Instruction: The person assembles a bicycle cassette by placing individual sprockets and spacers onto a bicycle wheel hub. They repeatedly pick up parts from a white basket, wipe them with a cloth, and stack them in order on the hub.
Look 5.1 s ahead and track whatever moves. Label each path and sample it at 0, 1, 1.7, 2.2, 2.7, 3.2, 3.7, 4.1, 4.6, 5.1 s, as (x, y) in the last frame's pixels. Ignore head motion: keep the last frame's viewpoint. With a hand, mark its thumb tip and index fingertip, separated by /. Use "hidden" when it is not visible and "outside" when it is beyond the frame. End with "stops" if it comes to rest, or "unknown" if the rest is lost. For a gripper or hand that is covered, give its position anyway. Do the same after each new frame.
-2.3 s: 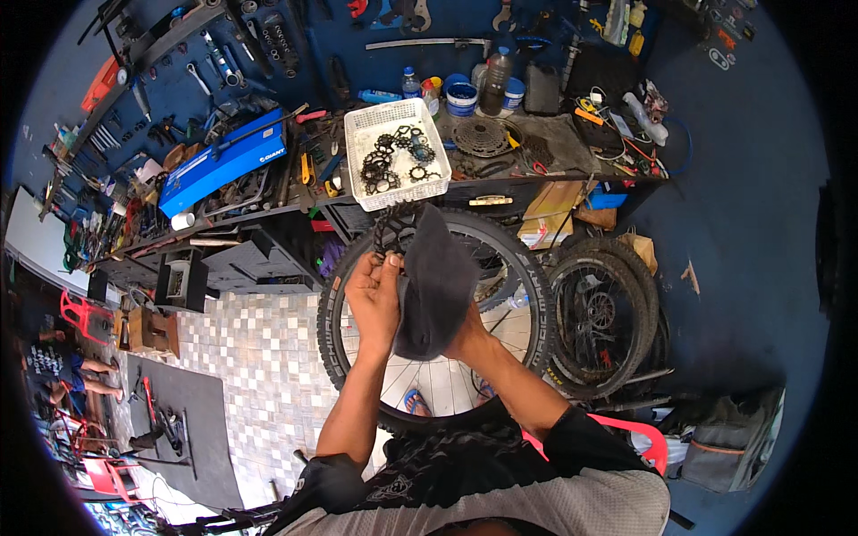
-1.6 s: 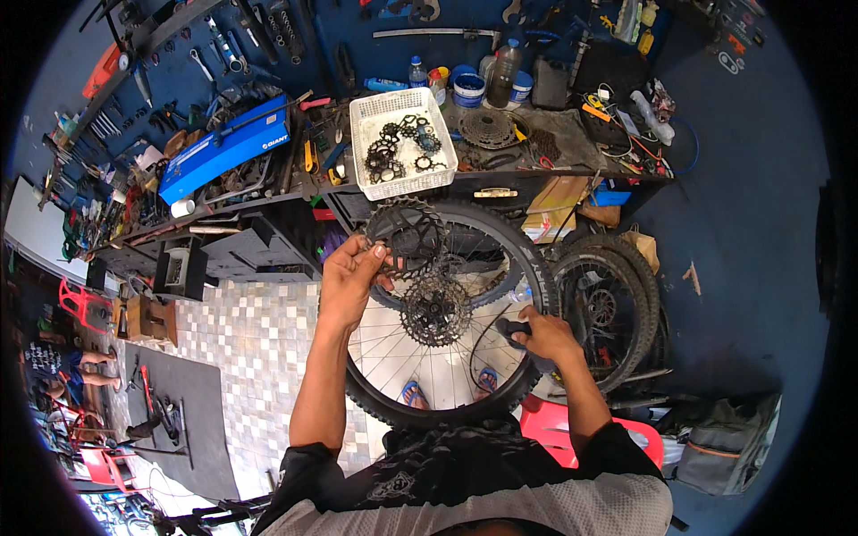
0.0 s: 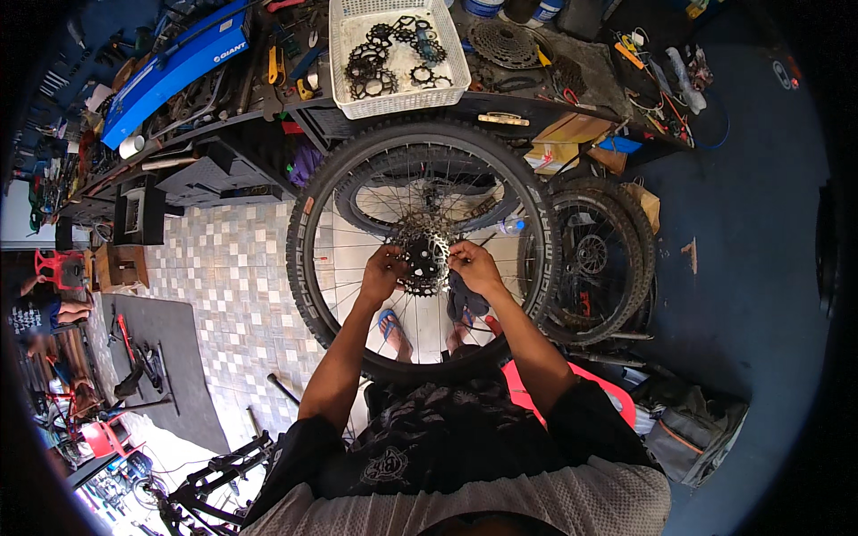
dark grey cloth: (468, 295) (468, 296) (467, 293) (466, 295) (471, 304) (480, 303) (488, 306) (489, 303) (522, 255) (466, 247)
thin spacer ring: (440, 83) (440, 83) (440, 83) (440, 83) (440, 83) (440, 83) (440, 83) (434, 83) (453, 157) (475, 260)
left hand: (405, 265)/(401, 251) (405, 268)/(401, 255) (403, 262)/(400, 249) (421, 272)/(409, 235) (432, 279)/(420, 238) (405, 98)/(402, 85) (411, 91)/(418, 91) (416, 109)/(418, 104) (431, 174)/(435, 171) (443, 248)/(452, 237)
right hand: (449, 260)/(450, 253) (451, 261)/(451, 254) (451, 260)/(450, 252) (452, 265)/(460, 253) (465, 282)/(472, 272) (503, 316)/(506, 300) (508, 307)/(513, 304) (501, 302)/(510, 298) (529, 261)/(526, 240) (472, 198)/(487, 191)

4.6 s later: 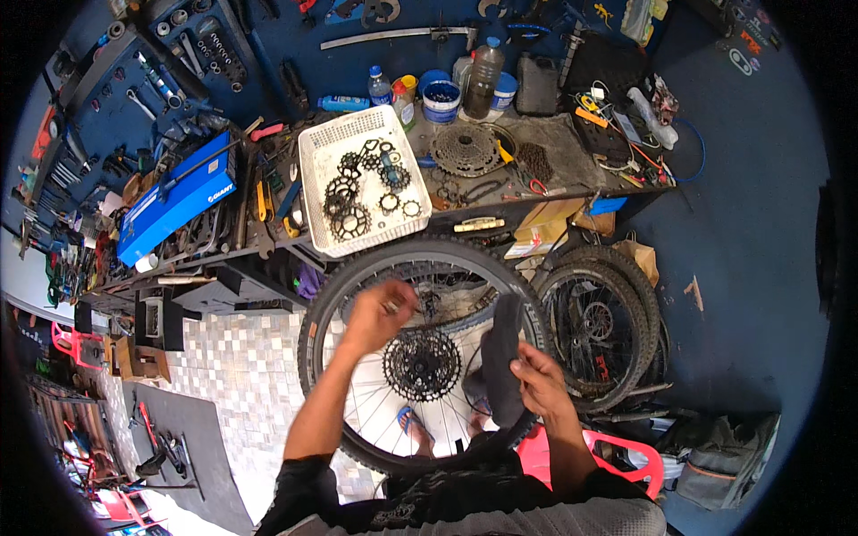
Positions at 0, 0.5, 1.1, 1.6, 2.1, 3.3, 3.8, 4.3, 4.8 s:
dark grey cloth: (501, 362) (435, 374) (438, 371) (453, 350) (521, 375) (502, 369) (489, 359) (482, 336) (483, 339)
thin spacer ring: (410, 303) (421, 405) (404, 387) (393, 373) (418, 362) (419, 363) hidden hidden hidden
left hand: (407, 304)/(409, 301) (416, 377)/(425, 364) (425, 372)/(423, 374) (392, 356)/(393, 342) (407, 369)/(412, 349) (419, 373)/(422, 353) (431, 372)/(421, 336) (329, 204)/(329, 174) (349, 221)/(357, 205)
right hand: (508, 367)/(505, 346) (433, 334)/(448, 323) (444, 333)/(439, 340) (494, 321)/(471, 325) (552, 350)/(534, 364) (524, 347)/(514, 354) (505, 337)/(497, 342) (499, 317)/(489, 324) (501, 321)/(491, 329)

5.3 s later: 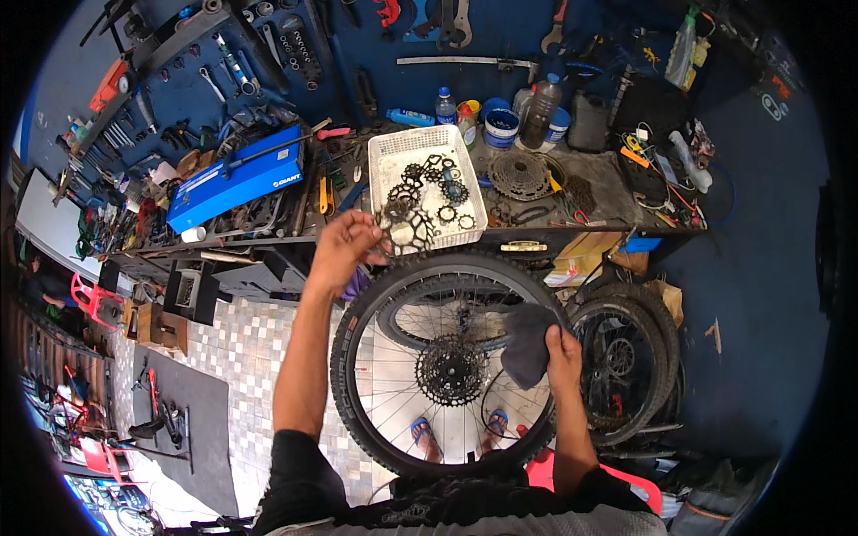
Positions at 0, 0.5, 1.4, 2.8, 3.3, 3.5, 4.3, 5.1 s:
dark grey cloth: (528, 343) (456, 380) (456, 341) (454, 335) (460, 332) (461, 340) (486, 326) (459, 349)
medium black sprocket: (404, 232) hidden hidden hidden (432, 362) (426, 345) hidden hidden
left hand: (378, 230)/(375, 223) (447, 375)/(451, 354) (386, 351)/(428, 327) (466, 365)/(456, 337) (424, 359)/(439, 339) (433, 340)/(436, 317) (449, 354)/(444, 350) (439, 358)/(445, 352)
right hand: (551, 327)/(538, 336) (446, 337)/(463, 346) (483, 306)/(464, 305) (488, 296)/(479, 306) (489, 285)/(489, 293) (461, 302)/(468, 300) (494, 300)/(470, 292) (460, 338)/(476, 310)

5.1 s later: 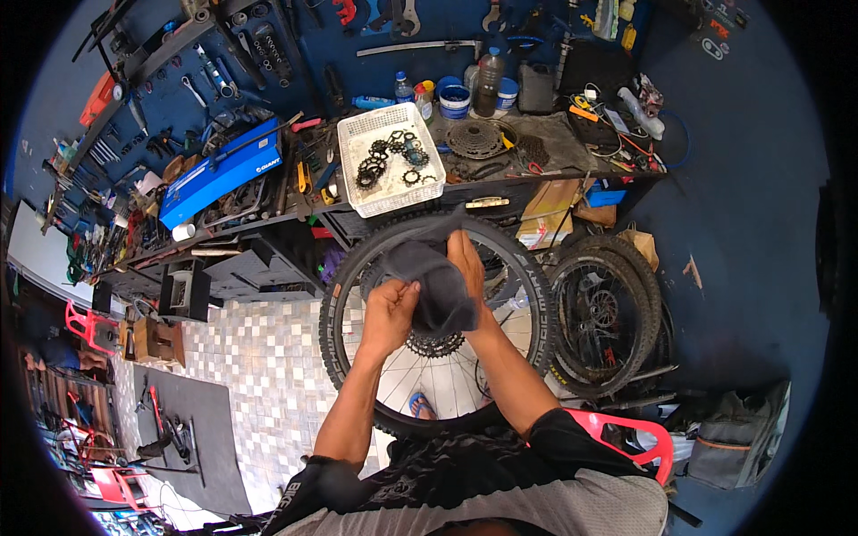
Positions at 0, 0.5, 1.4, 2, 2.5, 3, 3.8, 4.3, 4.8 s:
dark grey cloth: (429, 279) (493, 255) (436, 256) (473, 281) (489, 316) (478, 320) (482, 343) (481, 348) (477, 349)
medium black sprocket: hidden (390, 292) (405, 288) (411, 302) (410, 291) (406, 285) (436, 305) (437, 326) (437, 329)
left hand: (413, 290)/(419, 286) (371, 284)/(378, 290) (396, 275)/(402, 276) (395, 297)/(403, 298) (389, 293)/(398, 296) (383, 282)/(394, 283) (410, 293)/(423, 277) (417, 322)/(417, 311) (418, 328)/(417, 317)
right hand: (428, 266)/(439, 239) (461, 240)/(462, 216) (441, 263)/(442, 248) (483, 224)/(484, 238) (474, 276)/(480, 287) (465, 279)/(466, 286) (460, 290)/(450, 297) (453, 327)/(456, 320) (454, 329)/(455, 320)

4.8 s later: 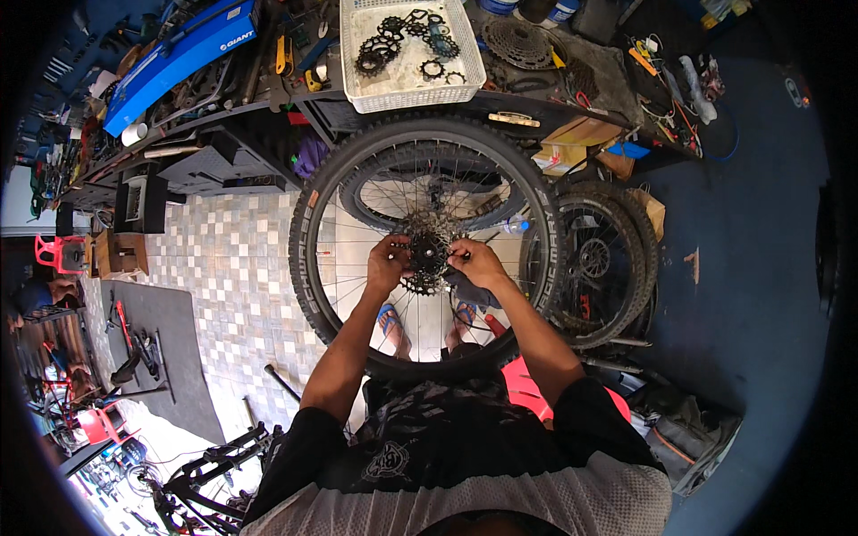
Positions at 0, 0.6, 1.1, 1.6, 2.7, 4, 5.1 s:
dark grey cloth: (472, 288) (471, 289) (469, 295) (467, 297) (507, 319) (515, 313) (514, 319)
small black sprocket: (377, 52) (377, 52) (377, 52) (377, 52) (377, 52) (377, 52) (399, 66)
left hand: (408, 253)/(408, 239) (407, 252)/(407, 240) (407, 246)/(411, 236) (412, 241)/(417, 229) (430, 269)/(431, 234) (392, 105)/(386, 91) (387, 67)/(379, 65)
right hand: (449, 261)/(451, 249) (447, 263)/(450, 252) (445, 266)/(450, 264) (446, 269)/(451, 269) (490, 292)/(497, 291) (498, 284)/(505, 284) (497, 287)/(503, 288)

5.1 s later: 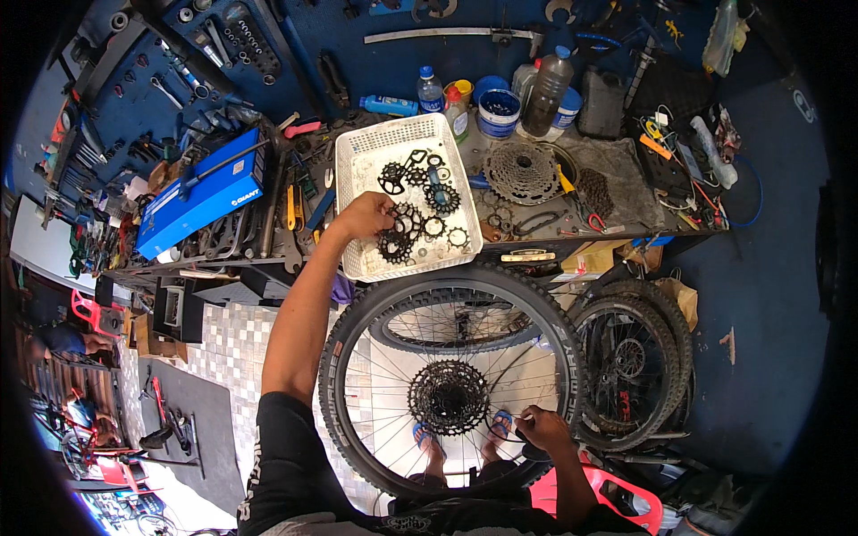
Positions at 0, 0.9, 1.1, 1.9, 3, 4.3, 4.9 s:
dark grey cloth: (534, 449) (537, 454) (539, 455) (536, 477) (538, 480) (537, 478) (538, 455)
thin spacer ring: hidden (381, 209) (375, 205) (443, 394) (440, 394) (448, 394) hidden
left hand: (393, 221)/(385, 217) (377, 207)/(372, 205) (371, 198)/(370, 198) (449, 403)/(441, 389) (441, 400)/(432, 383) (452, 407)/(443, 384) (400, 232)/(383, 218)
right hand: (516, 422)/(525, 419) (520, 426)/(529, 419) (523, 430)/(532, 422) (519, 456)/(528, 445) (519, 461)/(529, 448) (520, 458)/(529, 448) (545, 452)/(552, 436)

